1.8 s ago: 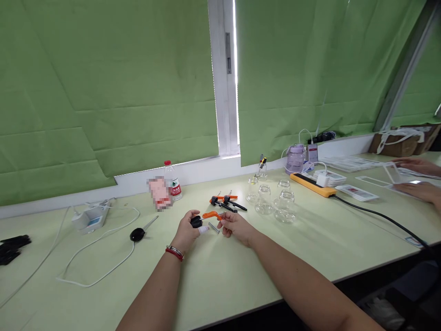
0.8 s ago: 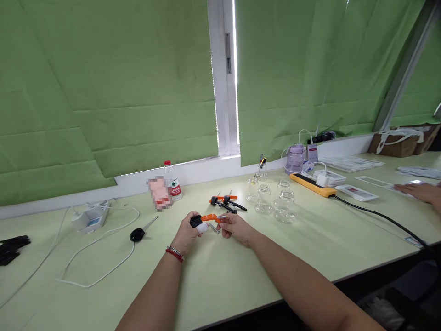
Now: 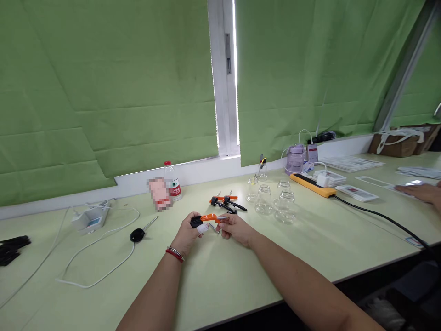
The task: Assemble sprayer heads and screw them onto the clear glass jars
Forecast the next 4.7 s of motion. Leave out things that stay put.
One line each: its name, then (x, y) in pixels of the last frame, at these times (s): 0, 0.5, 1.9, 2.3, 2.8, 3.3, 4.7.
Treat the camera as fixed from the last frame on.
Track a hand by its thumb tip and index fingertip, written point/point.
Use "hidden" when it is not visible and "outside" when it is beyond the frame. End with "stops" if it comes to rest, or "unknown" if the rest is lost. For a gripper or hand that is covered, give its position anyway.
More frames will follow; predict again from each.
left hand: (209, 227)/(203, 218) (210, 226)/(204, 219) (211, 228)/(204, 221) (211, 227)/(204, 221) (211, 227)/(204, 222) (212, 228)/(205, 223) (201, 216)/(205, 220)

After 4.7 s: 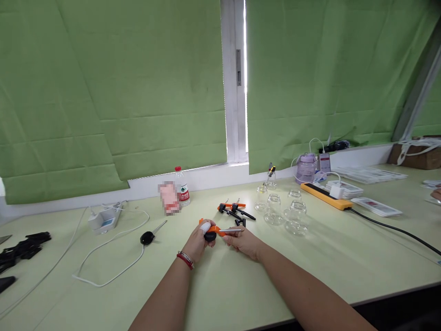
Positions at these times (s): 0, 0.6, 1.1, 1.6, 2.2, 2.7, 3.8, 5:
black sprayer head with metal nozzle: (210, 235) (211, 236) (211, 235) (205, 228) (205, 229) (205, 229) (206, 230) (220, 238)
metal spring: (223, 238) (223, 238) (223, 238) (223, 238) (223, 238) (222, 235) (223, 235) (219, 223)
left hand: (211, 222)/(215, 226) (213, 222)/(217, 227) (211, 221)/(215, 225) (203, 217)/(206, 219) (202, 217)/(206, 219) (203, 218)/(207, 220) (203, 218)/(207, 220) (217, 221)/(223, 228)
right hand: (223, 238)/(218, 234) (223, 237)/(219, 234) (223, 235)/(219, 233) (235, 223)/(232, 225) (227, 241)/(227, 245) (228, 241)/(229, 245) (231, 240)/(229, 244) (219, 218)/(218, 219)

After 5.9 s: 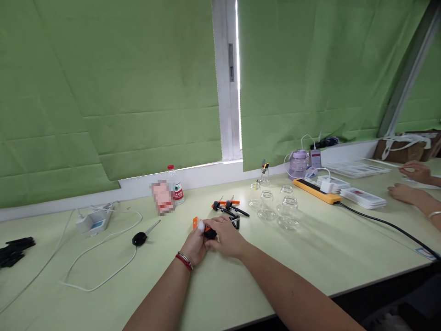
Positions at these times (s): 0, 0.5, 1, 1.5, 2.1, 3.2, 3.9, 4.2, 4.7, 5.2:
black sprayer head with metal nozzle: (210, 234) (211, 233) (213, 232) (214, 235) (204, 227) (203, 226) stops
orange sprayer lever: hidden hidden hidden (209, 235) (206, 218) stops
black plunger rod: (235, 222) (235, 222) (235, 222) (235, 222) (235, 222) (224, 225) (218, 230) stops
left hand: (205, 218)/(212, 221) (210, 220)/(214, 221) (209, 220)/(217, 222) (221, 236)/(220, 228) (208, 225)/(205, 223) (206, 222)/(203, 221) (205, 221)/(203, 221) (207, 223)/(205, 221) (209, 233)/(205, 222) (210, 234)/(206, 223)
right hand: (209, 241)/(201, 223) (212, 236)/(204, 220) (214, 233)/(204, 223) (219, 238)/(205, 232) (239, 215)/(238, 216) (230, 227)/(223, 226) (223, 234)/(219, 233) stops

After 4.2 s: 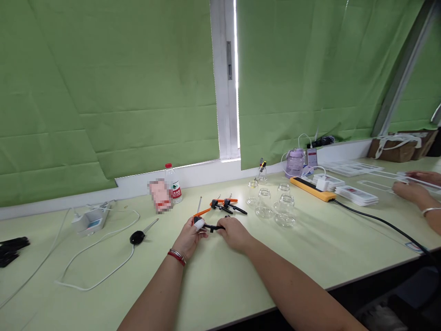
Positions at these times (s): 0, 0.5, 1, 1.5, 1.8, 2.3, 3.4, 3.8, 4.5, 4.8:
orange sprayer lever: (202, 212) (202, 212) (203, 213) (202, 213) (202, 213) (203, 216) (204, 218) (204, 218) (200, 222) (202, 221)
left hand: (205, 221)/(202, 219) (207, 230)/(203, 219) (208, 232)/(204, 221) (207, 231)/(203, 220) (202, 224)/(196, 209) (205, 229)/(198, 204) (206, 222)/(200, 207) stops
right hand: (219, 229)/(218, 231) (219, 230)/(218, 232) (219, 230)/(218, 233) (218, 232)/(216, 234) (214, 232)/(210, 235) (214, 228)/(211, 235) (213, 226)/(207, 223) (214, 225)/(208, 223) (214, 223)/(211, 222) (215, 222)/(211, 221)

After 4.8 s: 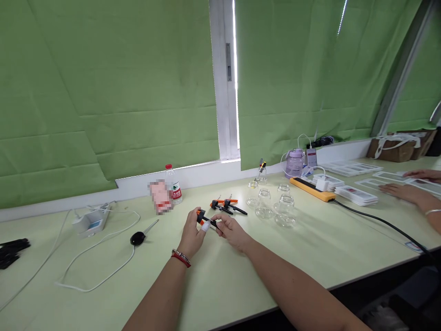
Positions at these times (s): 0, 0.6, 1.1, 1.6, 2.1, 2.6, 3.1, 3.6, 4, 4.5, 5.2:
black sprayer head with metal nozzle: (201, 216) (202, 217) (203, 218) (204, 218) (206, 215) (209, 219) (210, 222) (209, 222) (205, 222) stops
orange sprayer lever: (202, 222) (200, 227) (201, 212) (202, 212) hidden hidden hidden hidden hidden hidden hidden
black plunger rod: (214, 223) (217, 226) (218, 227) (217, 227) (217, 226) (217, 231) (217, 232) (217, 232) (213, 230) stops
left hand: (207, 221)/(203, 207) (208, 222)/(205, 207) (208, 222)/(205, 207) (211, 228)/(204, 206) (222, 236)/(207, 208) (222, 235)/(206, 207) (222, 236)/(208, 208) (221, 236)/(209, 209) (220, 234)/(204, 208) (219, 235)/(204, 211) (215, 235)/(204, 214)
right hand: (215, 223)/(212, 221) (217, 222)/(214, 222) (217, 222)/(214, 222) (217, 223)/(214, 221) (216, 223)/(214, 221) (215, 226)/(212, 224) (214, 227)/(210, 224) (214, 225)/(210, 222) (222, 217)/(218, 216) (235, 217)/(232, 216) (227, 227)/(223, 228)

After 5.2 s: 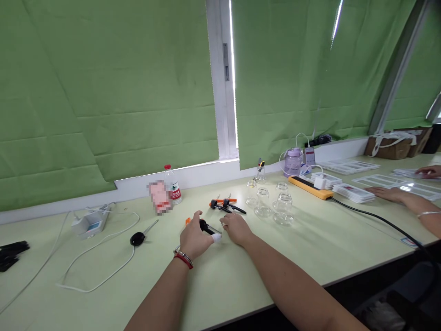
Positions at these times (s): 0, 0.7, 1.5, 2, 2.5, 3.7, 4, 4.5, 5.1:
black sprayer head with metal nozzle: (203, 224) (203, 226) (205, 236) (205, 236) (206, 237) stops
small metal screw: (222, 223) (222, 223) (222, 223) (222, 223) hidden (220, 222) (210, 226) (209, 229) hidden
left hand: (214, 234)/(203, 213) (213, 225)/(205, 217) (207, 222)/(208, 227) (207, 223)/(207, 226) (207, 222)/(208, 228) (208, 223)/(209, 229) (208, 224)/(210, 229) (210, 225)/(211, 229) (210, 228)/(211, 230)

